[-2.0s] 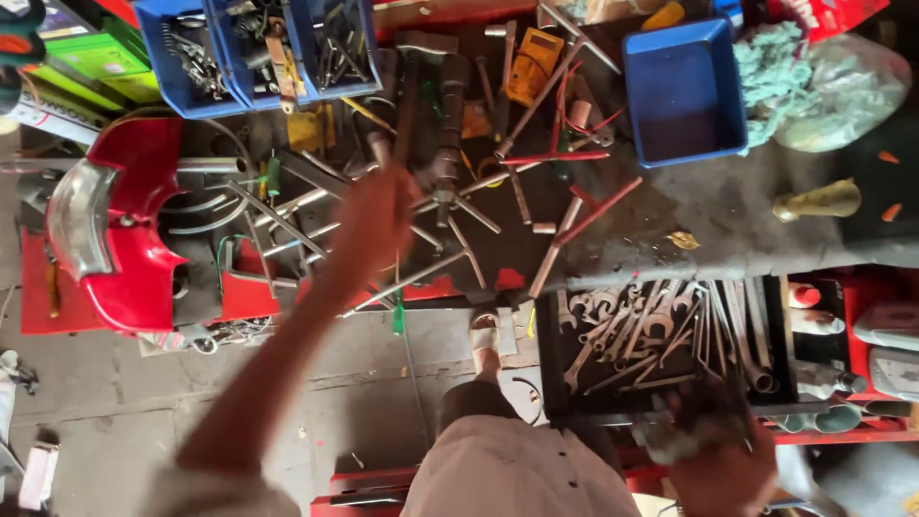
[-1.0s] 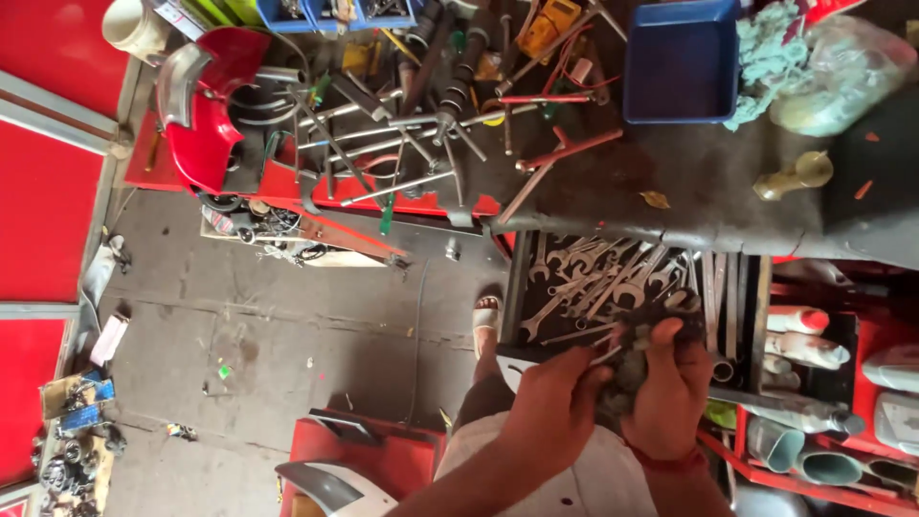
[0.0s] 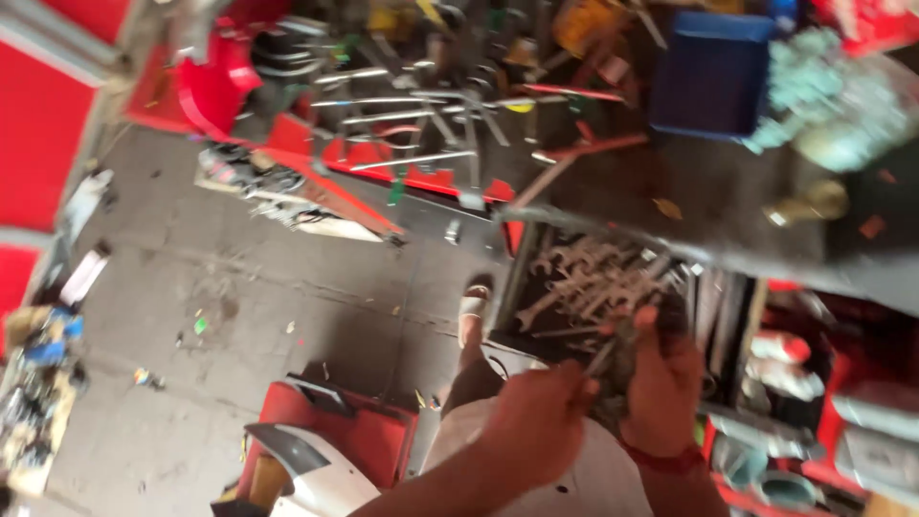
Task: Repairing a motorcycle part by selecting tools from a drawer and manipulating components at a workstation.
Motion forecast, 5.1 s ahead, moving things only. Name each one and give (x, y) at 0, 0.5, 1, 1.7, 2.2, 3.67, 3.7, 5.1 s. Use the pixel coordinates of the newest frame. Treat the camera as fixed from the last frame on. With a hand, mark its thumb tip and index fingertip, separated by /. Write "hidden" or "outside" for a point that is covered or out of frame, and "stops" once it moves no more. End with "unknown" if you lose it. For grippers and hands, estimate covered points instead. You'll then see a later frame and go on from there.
dark greasy rag: (627, 356) (610, 358) (639, 392) (558, 399) (680, 413) (637, 238) (635, 235) hidden
steel open-end spanner: (609, 345) (574, 363) (572, 389) (545, 340) (531, 314) hidden hidden hidden
left hand: (585, 389)/(574, 394) (545, 417)/(529, 411) (516, 428)/(513, 428) (519, 388)/(522, 345) (499, 313)/(502, 313) (530, 205)/(540, 204) (528, 207)/(540, 206) (443, 249)/(407, 246)
right hand: (647, 317)/(617, 317) (625, 324)/(623, 307) (625, 367)/(621, 359) (535, 391)/(547, 401) (652, 400)/(659, 418) (673, 220)/(657, 211) (674, 216)/(657, 205) (617, 393)/(611, 398)

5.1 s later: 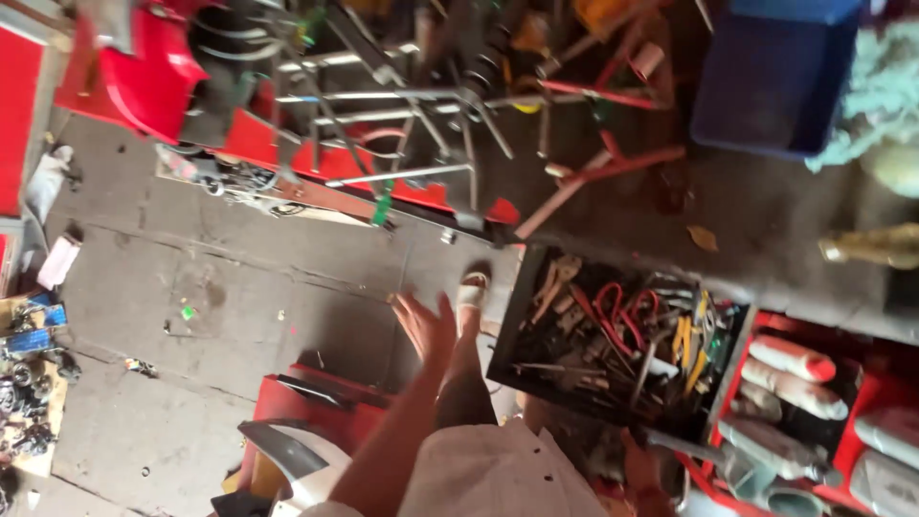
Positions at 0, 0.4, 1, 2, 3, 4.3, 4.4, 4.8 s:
dark greasy rag: hidden hidden (600, 412) (670, 511) outside outside (615, 458) (555, 490)
green-handled screwdriver: (391, 184) (404, 188) (455, 299) (586, 464) (597, 448) (532, 377) (539, 351) (478, 415)
left hand: (445, 295)/(404, 291) (398, 218)/(370, 208) (455, 321)/(454, 300) outside outside (529, 440)/(566, 423) (522, 420)/(553, 398) (468, 455)/(529, 449)
right hand: (624, 434)/(617, 436) (626, 423)/(648, 411) (634, 393)/(609, 382) (686, 508)/(666, 477) outside outside/(744, 481) (588, 508)/(635, 464) outside/(549, 478)

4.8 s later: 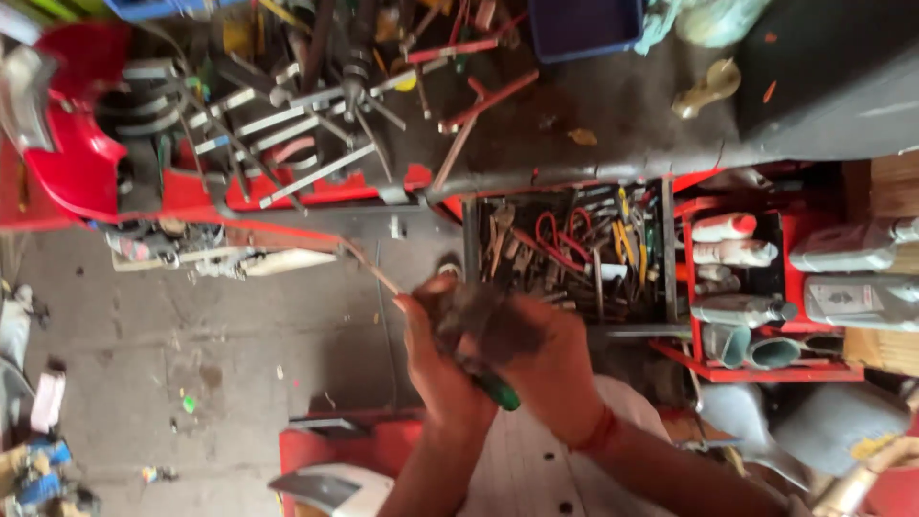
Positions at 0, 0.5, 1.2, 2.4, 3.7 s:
dark greasy rag: (488, 326) (473, 339) (510, 330) (472, 348) hidden
green-handled screwdriver: (431, 323) (394, 295) (416, 312) (407, 300) hidden
left hand: (396, 308)/(442, 284) (388, 304)/(447, 277) (425, 332)/(519, 330) (420, 313)/(439, 267) (572, 320)/(570, 305)
right hand: (482, 358)/(480, 318) (484, 353)/(470, 307) (506, 327)/(515, 287) (462, 363)/(448, 337) (550, 256)/(542, 246)

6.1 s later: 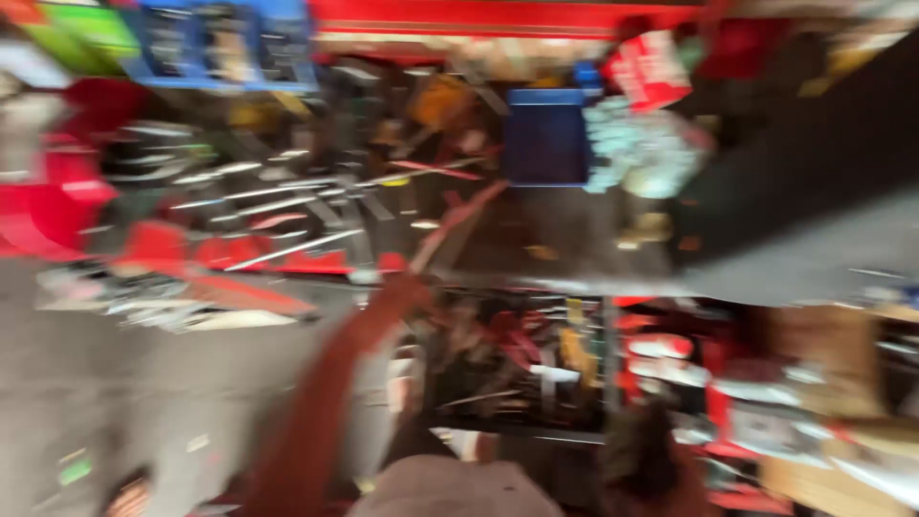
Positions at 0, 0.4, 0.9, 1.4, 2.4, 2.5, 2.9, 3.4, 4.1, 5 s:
dark greasy rag: hidden (538, 378) (499, 374) (541, 347) (504, 379) (451, 420) (458, 388) (439, 476) (392, 419) (382, 485)
long green-handled screwdriver: hidden (534, 350) (523, 355) (517, 390) (439, 345) (397, 344) (378, 369) (416, 356) (258, 343) (329, 360)
left hand: (432, 294)/(438, 293) (497, 431)/(498, 427) (487, 454)/(474, 437) (493, 449)/(485, 454) (427, 419)/(440, 397) (408, 430)/(415, 382) (347, 471)/(384, 392) (380, 440)/(404, 389) (245, 345)/(305, 335) (270, 334)/(315, 389)

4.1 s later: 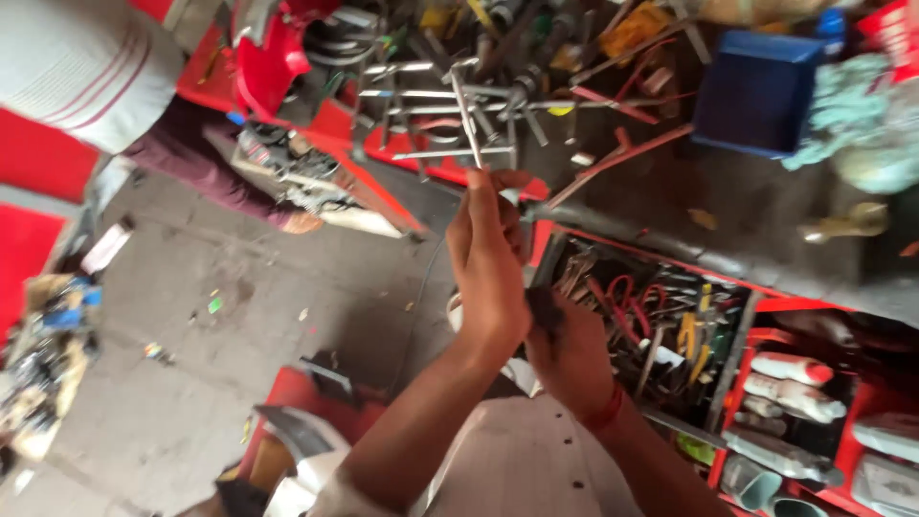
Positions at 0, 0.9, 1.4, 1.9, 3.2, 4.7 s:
dark greasy rag: (543, 310) (530, 362) (524, 336) (523, 313) hidden hidden
long green-handled screwdriver: (484, 180) (523, 227) (445, 222) (453, 196) hidden hidden
left hand: (479, 175)/(522, 188) (485, 179)/(512, 245) (394, 174)/(441, 214) (513, 255)/(517, 248) (573, 303)/(559, 285) (519, 65)/(522, 53)
right hand: (526, 311)/(526, 313) (509, 360)/(496, 359) (498, 332)/(526, 311) (522, 335)/(533, 307) outside unknown

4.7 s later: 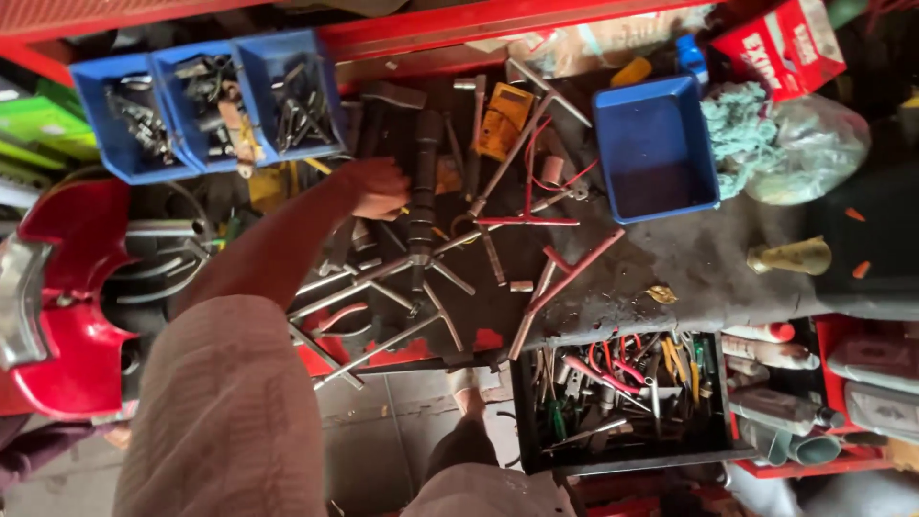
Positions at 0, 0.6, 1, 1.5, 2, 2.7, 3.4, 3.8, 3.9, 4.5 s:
green-handled screwdriver with yellow shaft: (425, 224) (394, 250) (404, 251) (459, 330) outside outside outside outside outside outside
left hand: (389, 217)/(386, 200) (376, 262)/(361, 253) (380, 262)/(375, 259) (410, 374)/(399, 368) outside outside outside outside outside outside

